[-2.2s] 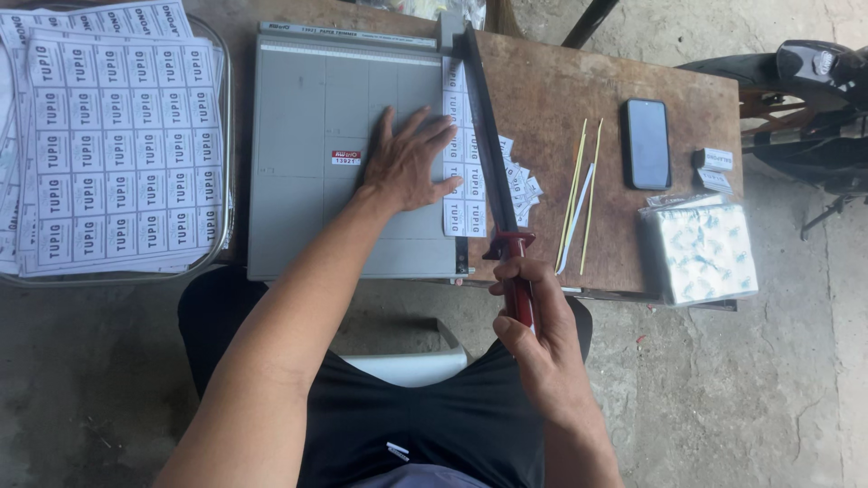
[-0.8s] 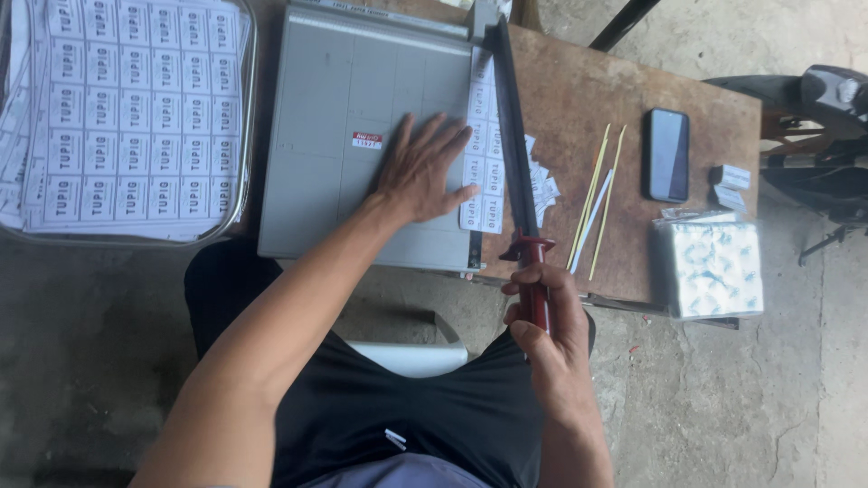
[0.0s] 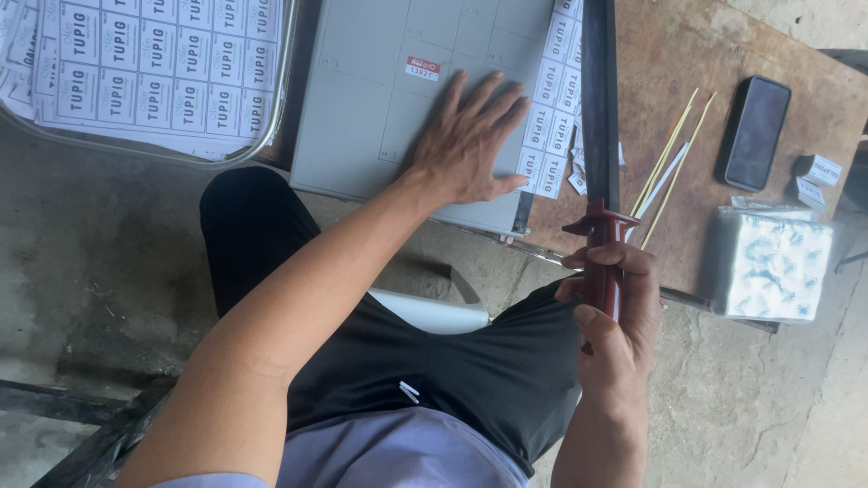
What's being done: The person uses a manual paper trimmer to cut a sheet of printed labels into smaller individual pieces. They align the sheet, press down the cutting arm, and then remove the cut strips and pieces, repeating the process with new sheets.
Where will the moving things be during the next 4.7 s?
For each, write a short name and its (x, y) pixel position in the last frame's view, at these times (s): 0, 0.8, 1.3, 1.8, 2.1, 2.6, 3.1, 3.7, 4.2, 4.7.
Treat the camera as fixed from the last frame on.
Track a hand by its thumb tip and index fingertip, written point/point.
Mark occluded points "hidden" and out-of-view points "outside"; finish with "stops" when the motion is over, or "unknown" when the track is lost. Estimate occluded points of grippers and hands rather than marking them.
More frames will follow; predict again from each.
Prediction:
trimmer cutting arm with red handle: (601, 149) (597, 155) (604, 180) stops
strip of TUPIG labels: (556, 98) (527, 73) (477, 76) (478, 76) (470, 74) (464, 73) (463, 76) (464, 76) stops
left hand: (518, 189)/(521, 98) (503, 164)/(519, 120) (481, 131)/(479, 115) (478, 133)/(477, 121) (468, 131)/(469, 120) (460, 132)/(460, 122) (461, 131)/(461, 120) (460, 133)/(461, 119) (458, 133)/(459, 120) (462, 128)/(470, 117)
right hand: (583, 313)/(600, 249) (596, 292)/(601, 257) (547, 189)/(554, 198) (606, 151)/(638, 147) (534, 159)/(578, 86) (535, 122)/(563, 71) (546, 124)/(575, 69) (537, 161)/(542, 119) (573, 145)/(586, 127) (565, 87)/(571, 71)

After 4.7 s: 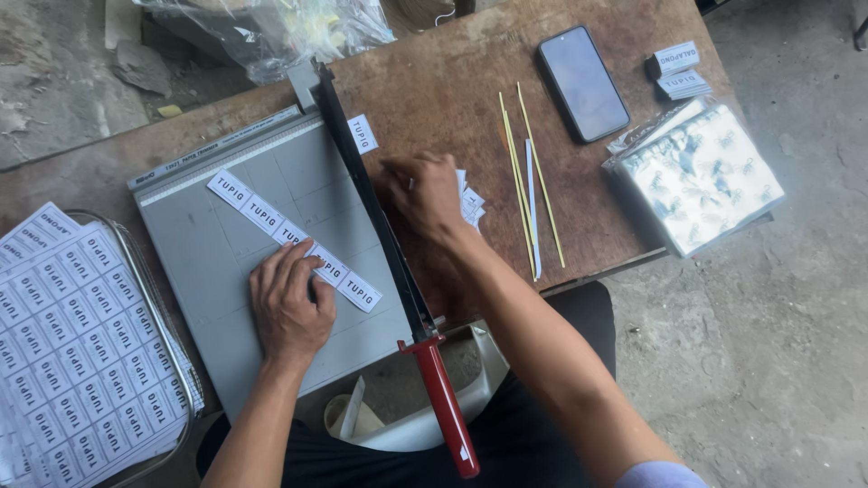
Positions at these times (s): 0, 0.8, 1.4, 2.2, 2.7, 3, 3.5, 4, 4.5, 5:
trimmer cutting arm with red handle: (396, 271) (396, 271) (396, 271) (396, 271) (396, 271) (416, 274) (431, 248) (403, 248) (413, 241) (416, 241)
strip of TUPIG labels: (294, 240) (291, 236) (290, 236) (292, 249) (310, 285) (315, 277) (327, 264) (328, 216) stops
left hand: (316, 276)/(319, 262) (315, 277)/(317, 264) (315, 278)/(317, 265) (324, 266)/(319, 247) (344, 276)/(333, 260) (356, 272)/(345, 254) (365, 255)/(356, 240) (375, 200)/(367, 190) stops
right hand: (383, 175)/(382, 157) (414, 254)/(397, 196) (445, 210)/(431, 171) (382, 157)/(374, 126) (521, 386)/(509, 305) (448, 396)/(428, 360) (451, 368)/(444, 331) (451, 391)/(436, 362) (475, 390)/(451, 365) (473, 385)/(452, 359)

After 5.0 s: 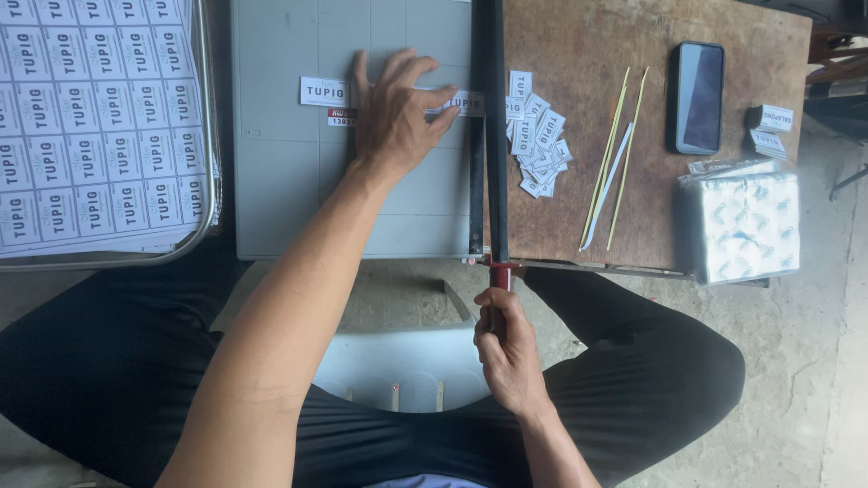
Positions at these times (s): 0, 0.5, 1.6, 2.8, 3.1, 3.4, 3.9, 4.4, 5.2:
trimmer cutting arm with red handle: (498, 174) (497, 174) (510, 172) (500, 169) (491, 169) (517, 172) (512, 167) (505, 168) (502, 169)
strip of TUPIG labels: (400, 99) (400, 100) (443, 87) (432, 90) (420, 91) (427, 93) (457, 86) stops
left hand: (455, 114)/(452, 99) (456, 113)/(453, 100) (465, 92)/(459, 92) (463, 98)/(460, 85) (466, 96)/(461, 84) (457, 100)/(460, 89) (472, 98)/(466, 94) (466, 91)/(467, 85) (465, 87)/(466, 81)
right hand: (487, 334)/(479, 302) (484, 332)/(477, 301) (499, 335)/(496, 295) (488, 332)/(487, 301) (480, 325)/(480, 294) (514, 337)/(515, 299) (496, 337)/(500, 299) (495, 342)/(494, 306) (494, 342)/(491, 306)

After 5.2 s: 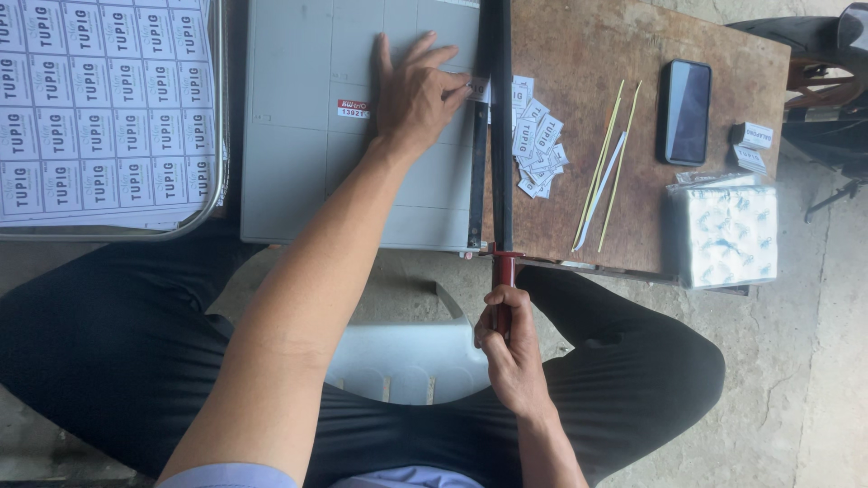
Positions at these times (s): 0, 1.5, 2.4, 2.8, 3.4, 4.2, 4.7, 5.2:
left hand: (467, 90)/(468, 85) (466, 90)/(467, 85) (461, 88)/(461, 82) (464, 83)/(466, 74) stops

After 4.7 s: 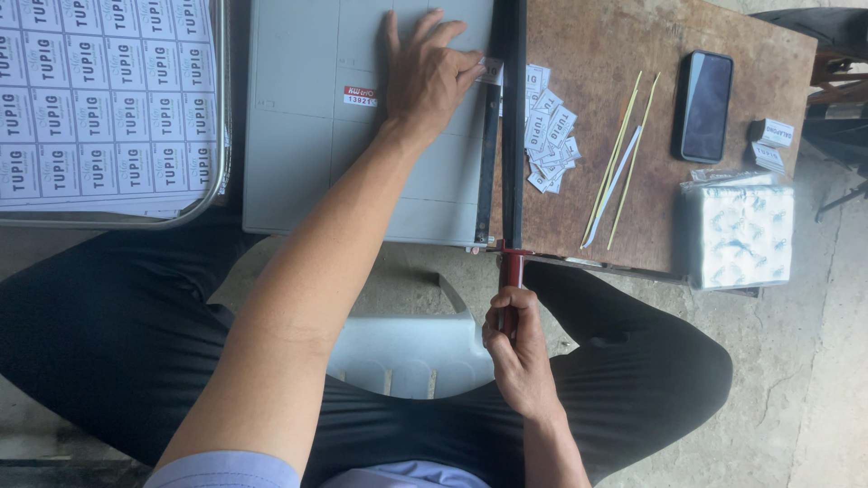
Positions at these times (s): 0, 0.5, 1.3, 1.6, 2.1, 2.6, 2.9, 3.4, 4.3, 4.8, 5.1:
trimmer cutting arm with red handle: (513, 163) (508, 162) (550, 205) (550, 205) (550, 205) (550, 205) (550, 205) (550, 205) (552, 179) stops
sheet of TUPIG labels: (111, 84) (111, 84) (111, 84) (132, 74) (104, 75) (91, 55) (246, 75) (394, 159) (402, 131) (406, 98) (404, 96)
left hand: (480, 70)/(480, 59) (481, 71)/(480, 60) (454, 205)/(456, 147) (221, 124)/(192, 66) (238, 142)/(179, 70) (110, 106)/(123, 113) (319, 222)/(330, 220) (366, 259)/(374, 244) (492, 183)/(508, 72) (494, 156)/(514, 39) (496, 153)/(516, 36)
right hand: (493, 335)/(494, 305) (488, 328)/(489, 300) (546, 127)/(551, 99) (538, 135)/(551, 80) (556, 182)/(565, 137) (582, 193)/(644, 148) (636, 252)/(690, 218) (579, 334)/(572, 306) (512, 331)/(528, 290) (523, 339)/(531, 298) (523, 343)/(527, 303)

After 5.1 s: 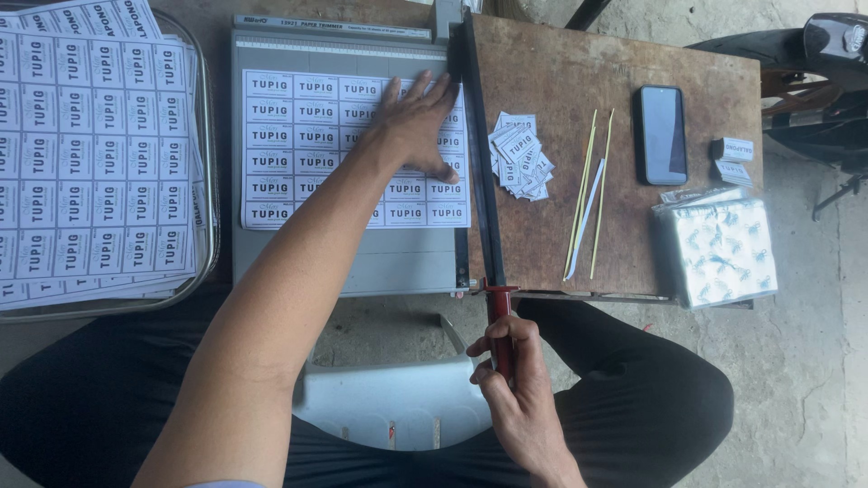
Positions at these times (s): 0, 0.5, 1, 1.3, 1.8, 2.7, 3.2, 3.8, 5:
trimmer cutting arm with red handle: (488, 210) (486, 214) (486, 210) (487, 210) (482, 211) (471, 203) (493, 229) (493, 229) (504, 219)
sheet of TUPIG labels: (355, 150) (354, 151) (354, 149) (354, 152) (347, 152) (346, 151) (349, 157) (385, 189) (391, 159)
thin paper offcut: hidden hidden hidden hidden hidden hidden (477, 150) (583, 208) (583, 208)
left hand: (452, 190)/(454, 84) (452, 191)/(453, 86) (455, 191)/(455, 104) (447, 244)/(462, 218) (441, 249)/(457, 227) (440, 248)/(451, 230) (409, 253)/(383, 205) (398, 232)/(360, 212) (453, 189)/(449, 85)
right hand: (492, 373)/(490, 332) (492, 373)/(489, 333) (491, 370)/(489, 332) (491, 368)/(492, 329) (490, 369)/(489, 330) (477, 356)/(482, 326) (478, 192)/(500, 154) (598, 243)/(610, 194) (504, 375)/(510, 321)

